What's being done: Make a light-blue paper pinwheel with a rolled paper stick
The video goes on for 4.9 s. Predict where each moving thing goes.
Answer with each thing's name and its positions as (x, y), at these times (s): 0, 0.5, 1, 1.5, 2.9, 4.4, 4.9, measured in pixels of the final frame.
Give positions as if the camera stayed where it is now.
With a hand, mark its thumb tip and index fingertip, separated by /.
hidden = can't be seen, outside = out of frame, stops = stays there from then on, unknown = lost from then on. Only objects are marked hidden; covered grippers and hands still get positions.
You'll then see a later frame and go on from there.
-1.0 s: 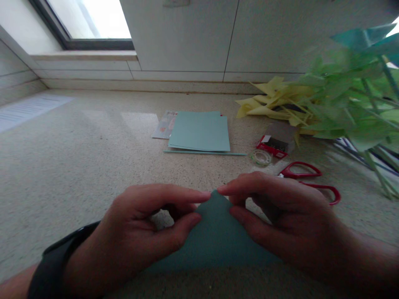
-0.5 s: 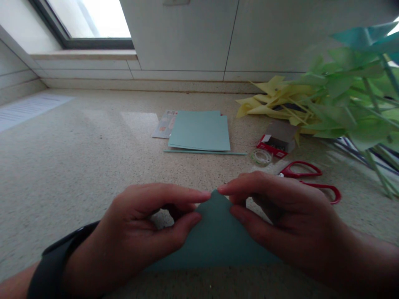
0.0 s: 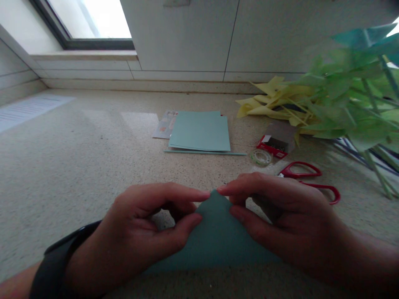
light-blue paper sheet folded into a triangle: (215, 241) (215, 242) (215, 241) (215, 242) (203, 267) (204, 270) (203, 270)
left hand: (192, 217)/(211, 199) (192, 219)/(212, 200) (193, 218)/(211, 198) (192, 218)/(210, 200) (206, 221)/(204, 224) stops
right hand: (231, 208)/(220, 197) (233, 209)/(215, 193) (233, 212)/(224, 198) (233, 210)/(224, 202) (229, 233)/(217, 225) stops

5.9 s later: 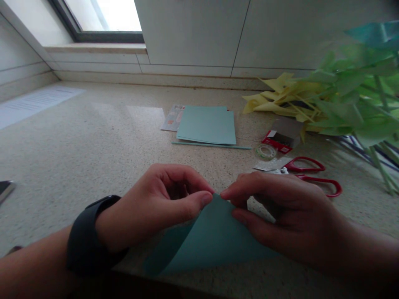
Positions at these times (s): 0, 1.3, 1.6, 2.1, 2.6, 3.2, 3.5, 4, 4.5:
light-blue paper sheet folded into a triangle: (211, 238) (211, 239) (211, 240) (211, 241) (211, 243) (219, 214) (241, 236) hidden hidden
left hand: (214, 199)/(214, 201) (214, 201)/(214, 203) (215, 203)/(214, 204) (214, 200)/(214, 204) (217, 204)/(212, 206) (203, 173)/(196, 181) (208, 174)/(199, 190) unknown
right hand: (233, 212)/(223, 204) (234, 214)/(223, 206) (234, 214)/(223, 206) (233, 213)/(222, 205) (233, 215)/(221, 207) (294, 123)/(263, 131) unknown

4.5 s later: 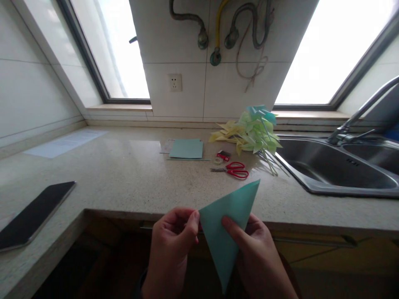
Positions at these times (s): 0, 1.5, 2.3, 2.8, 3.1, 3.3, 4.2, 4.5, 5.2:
light-blue paper sheet folded into a triangle: (228, 226) (226, 250) (225, 249) (223, 250) (224, 252) (222, 255) (220, 257) (217, 258) (217, 260)
left hand: (201, 210)/(200, 219) (194, 248)/(195, 235) (190, 251)/(194, 242) (189, 252)/(194, 241) (192, 262)/(197, 249) (189, 265)/(195, 254) (188, 265)/(191, 250) (201, 260)/(206, 273) (201, 258)/(201, 286)
right hand: (223, 219)/(220, 213) (217, 241)/(218, 239) (214, 240)/(217, 244) (214, 241)/(215, 243) (215, 245)/(215, 244) (214, 247)/(215, 249) (212, 250)/(213, 248) (207, 252)/(209, 251) (208, 254)/(207, 251)

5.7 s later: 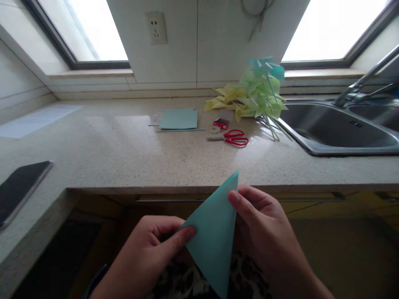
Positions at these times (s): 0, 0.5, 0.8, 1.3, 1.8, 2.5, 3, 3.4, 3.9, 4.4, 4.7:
light-blue paper sheet folded into a triangle: (215, 231) (214, 234) (213, 235) (212, 236) (205, 230) (203, 229) (199, 211) (194, 189) (183, 177) stops
left hand: (199, 227)/(194, 252) (198, 229)/(193, 256) (196, 231)/(193, 255) (194, 232)/(193, 256) (188, 227)/(188, 250) (188, 224)/(194, 234) (182, 208)/(185, 218) (178, 191)/(180, 201) (170, 182)/(171, 189) (168, 178)/(169, 185) (170, 179)/(171, 187)
right hand: (225, 192)/(223, 198) (231, 183)/(229, 189) (232, 180)/(233, 188) (238, 178)/(242, 189) (221, 197)/(213, 197) (209, 212)/(201, 218) (206, 208)/(211, 226) (206, 206)/(210, 223) (207, 208)/(208, 224) (213, 207)/(211, 224) (214, 207)/(214, 229)

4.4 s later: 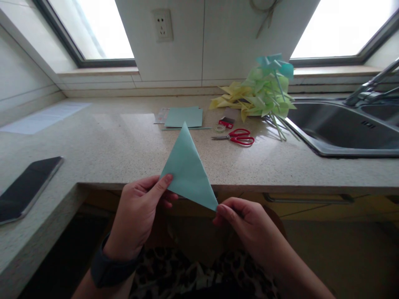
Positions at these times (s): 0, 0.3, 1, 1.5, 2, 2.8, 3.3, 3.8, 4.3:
light-blue paper sheet folded into a triangle: (187, 171) (188, 173) (203, 186) (206, 182) (195, 171) (198, 181) (191, 180) (190, 174) (197, 156)
left hand: (175, 176)/(175, 183) (176, 177)/(177, 185) (184, 187)/(185, 201) (194, 179)/(195, 191) (197, 174)/(198, 186) (191, 177)/(189, 186) (188, 169)/(178, 174) (191, 164)/(182, 167) (184, 159)/(189, 153)
right hand: (218, 205)/(216, 222) (219, 206)/(219, 227) (231, 196)/(227, 190) (232, 184)/(232, 168) (191, 189)/(194, 159) (201, 180)/(201, 154) (205, 196)/(193, 163) (202, 208)/(192, 166) (185, 195)/(195, 158)

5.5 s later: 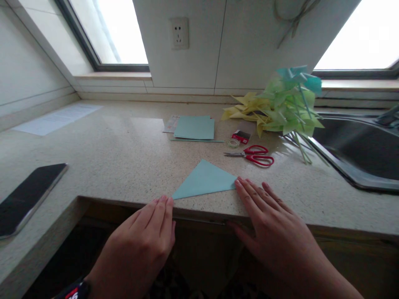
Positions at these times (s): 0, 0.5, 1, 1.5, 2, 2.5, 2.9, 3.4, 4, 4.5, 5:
light-blue paper sheet folded into a triangle: (206, 180) (204, 180) (209, 200) (221, 198) (219, 189) (218, 187) (219, 188) (223, 179) (221, 182) (219, 189) (218, 190)
left hand: (164, 225)/(173, 203) (163, 213)/(170, 191) (166, 218)/(177, 215) (186, 179)/(184, 185) (183, 175)/(184, 176) (195, 210)/(202, 188) (194, 210)/(201, 191) (196, 215)/(202, 194) (184, 207)/(194, 195) (184, 207)/(192, 197) (184, 206)/(189, 198)
right hand: (233, 219)/(236, 182) (235, 218)/(236, 182) (257, 222)/(247, 217) (255, 177)/(253, 179) (244, 170)/(242, 171) (243, 172)/(243, 171) (243, 171)/(243, 172) (200, 189)/(192, 172) (202, 209)/(197, 175) (245, 197)/(238, 171) (252, 193)/(247, 168)

